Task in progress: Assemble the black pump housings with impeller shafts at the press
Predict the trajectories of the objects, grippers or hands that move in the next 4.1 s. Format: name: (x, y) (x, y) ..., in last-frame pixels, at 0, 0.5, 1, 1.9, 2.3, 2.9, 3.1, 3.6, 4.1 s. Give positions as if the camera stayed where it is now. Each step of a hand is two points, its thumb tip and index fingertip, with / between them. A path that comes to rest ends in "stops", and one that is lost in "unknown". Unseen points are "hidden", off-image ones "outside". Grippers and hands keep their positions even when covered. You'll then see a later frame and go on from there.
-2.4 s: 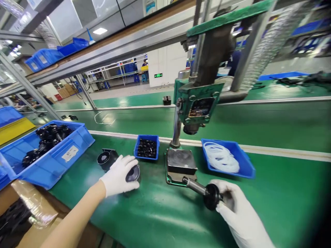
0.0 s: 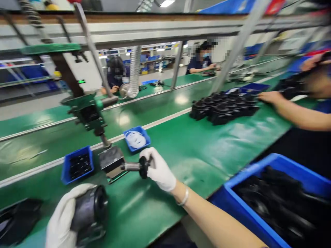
black pump housing: hidden (101, 211) (110, 211) (113, 215) (116, 214) (119, 213) (116, 209) (126, 204) (128, 205)
black impeller with metal shaft: (138, 167) (130, 198) (128, 204) (132, 208) (135, 207) (135, 206) (129, 196) (125, 194) (126, 194)
right hand: (141, 171)/(146, 161) (138, 202)/(142, 192) (133, 215)/(130, 200) (136, 218)/(133, 203) (139, 216)/(136, 202) (139, 215)/(135, 201) (130, 204)/(123, 189) (132, 197)/(125, 186) (132, 201)/(126, 184)

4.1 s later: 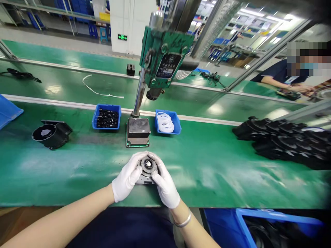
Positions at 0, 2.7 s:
black pump housing: (147, 172) (159, 168)
left hand: (141, 168)/(147, 154) (145, 165)/(144, 141)
right hand: (154, 172)/(150, 155) (172, 148)/(171, 147)

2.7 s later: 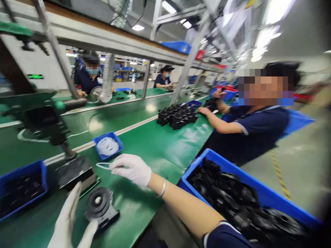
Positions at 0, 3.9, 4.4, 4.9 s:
black pump cover with spout: hidden (206, 186) (203, 166) (140, 186)
right hand: (110, 173)/(109, 172) (209, 186)/(207, 178) (198, 169)/(199, 156) (145, 174)/(143, 165)

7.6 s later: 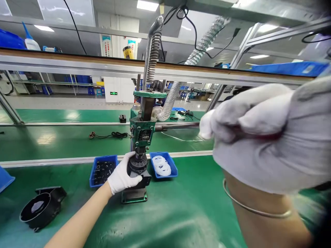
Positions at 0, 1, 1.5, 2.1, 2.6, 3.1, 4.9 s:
black pump housing: (139, 172) (134, 174) (135, 171) (136, 228) (134, 227) (132, 229) (223, 211)
black pump cover with spout: (138, 163) (135, 162) (135, 160) (136, 212) (134, 215) (133, 215) (223, 202)
press lever with red knob: (199, 126) (208, 140) (204, 144) (169, 118) stops
left hand: (139, 176)/(135, 154) (138, 177)/(131, 153) (137, 177)/(131, 152) (127, 228)/(138, 201) outside/(132, 197) outside/(130, 198) (196, 219)/(197, 206)

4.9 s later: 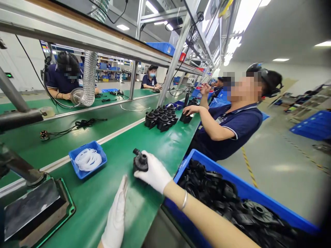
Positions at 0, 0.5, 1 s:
black pump housing: (141, 167) (161, 129) (162, 128)
black pump cover with spout: (141, 160) (161, 123) (162, 123)
left hand: (120, 193)/(124, 177) (129, 193)/(136, 185) unknown
right hand: (136, 173)/(142, 153) (160, 127)/(164, 124) (157, 132)/(162, 130)

